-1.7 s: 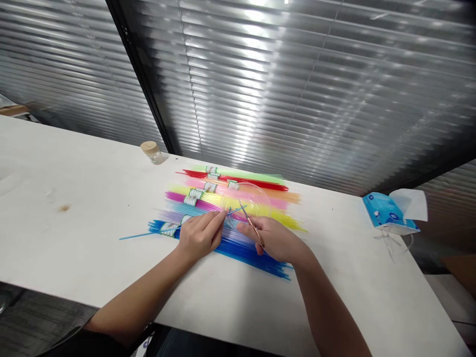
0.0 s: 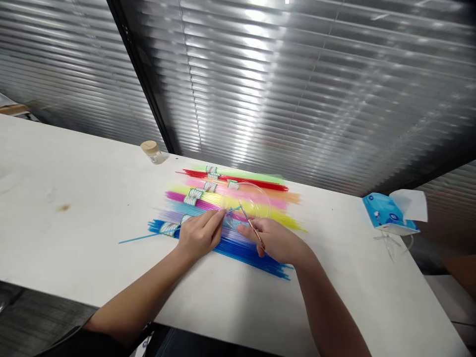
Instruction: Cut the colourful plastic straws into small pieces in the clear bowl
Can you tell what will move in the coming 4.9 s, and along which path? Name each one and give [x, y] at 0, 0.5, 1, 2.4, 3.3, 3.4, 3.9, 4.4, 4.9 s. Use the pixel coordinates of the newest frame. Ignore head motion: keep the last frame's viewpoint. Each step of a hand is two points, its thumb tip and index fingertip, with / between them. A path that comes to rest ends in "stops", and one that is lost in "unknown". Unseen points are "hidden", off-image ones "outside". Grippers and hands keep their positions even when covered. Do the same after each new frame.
single blue plastic straw: [181, 225] [183, 225] [180, 222] [189, 226] stops
right hand: [235, 228]/[250, 244] [232, 229]/[246, 246] [234, 229]/[251, 245] [238, 226]/[256, 241] [236, 225]/[253, 241] [235, 225]/[252, 240] [241, 220]/[261, 240] stops

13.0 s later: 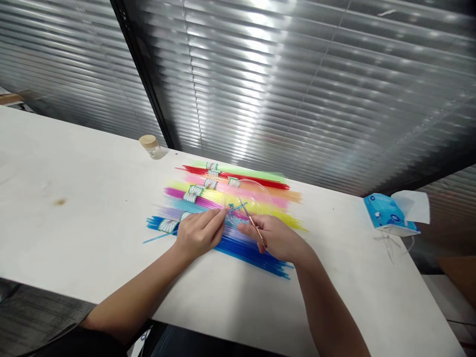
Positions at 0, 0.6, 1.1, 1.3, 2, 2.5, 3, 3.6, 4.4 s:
metal scissors: [254, 224] [254, 224] [252, 226] [251, 229] [251, 225] [262, 219] [263, 217] [259, 221] [258, 220]
single blue plastic straw: [196, 223] [194, 223] [193, 224] [195, 224] [196, 224] [206, 217] stops
right hand: [236, 227]/[258, 240] [236, 225]/[256, 240] [234, 229]/[254, 242] [233, 230]/[251, 244] [234, 228]/[252, 242] [244, 219]/[266, 236] [246, 215]/[265, 236] [241, 221]/[261, 238] [241, 223]/[263, 238]

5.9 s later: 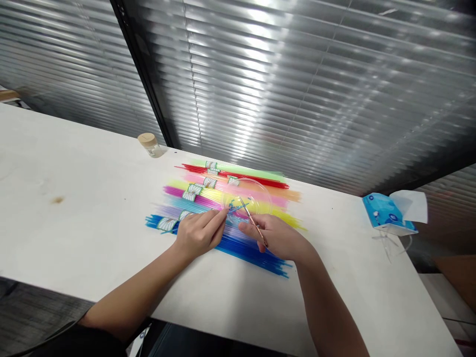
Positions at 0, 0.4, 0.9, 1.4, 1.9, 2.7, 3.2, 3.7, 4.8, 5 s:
single blue plastic straw: [232, 210] [232, 210] [233, 209] [231, 207] [232, 209] [233, 207] [234, 207] [233, 207] [172, 162] [173, 169]
left hand: [220, 219]/[230, 210] [221, 218]/[228, 211] [221, 217]/[227, 209] [220, 216]/[227, 207] [222, 219]/[229, 211] [222, 218]/[228, 206] [220, 215]/[227, 208] [220, 216]/[226, 208] [199, 158]/[202, 158] [200, 162]/[203, 164]
right hand: [238, 227]/[258, 238] [238, 227]/[258, 239] [238, 228]/[258, 239] [237, 225]/[258, 239] [232, 231]/[257, 244] [233, 229]/[257, 242] [241, 219]/[262, 238] [242, 217]/[263, 237] [239, 224]/[259, 237] [238, 223]/[258, 237]

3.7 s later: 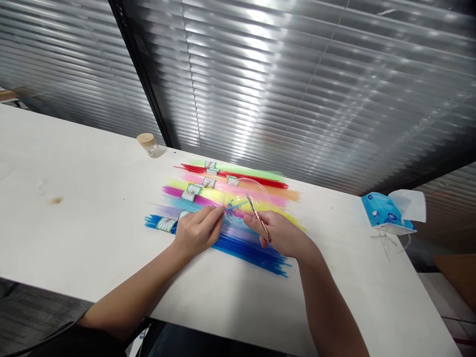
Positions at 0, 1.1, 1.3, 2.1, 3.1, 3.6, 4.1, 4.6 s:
metal scissors: [259, 219] [255, 221] [254, 223] [254, 225] [260, 217] [255, 226] [250, 226] [249, 225]
single blue plastic straw: [233, 206] [171, 162] [172, 169] [177, 162] [229, 189] [228, 208] stops
left hand: [219, 215]/[226, 208] [198, 158]/[202, 158] [199, 162]/[202, 164] [204, 163]/[207, 163] [214, 187]/[213, 190] [196, 219]/[209, 217] [200, 220]/[211, 218] [202, 221]/[215, 217]
right hand: [241, 216]/[263, 236] [239, 223]/[259, 236] [238, 223]/[257, 236] [237, 227]/[259, 238] [243, 213]/[256, 233] [235, 226]/[251, 239] [232, 228]/[248, 242] [232, 224]/[250, 240]

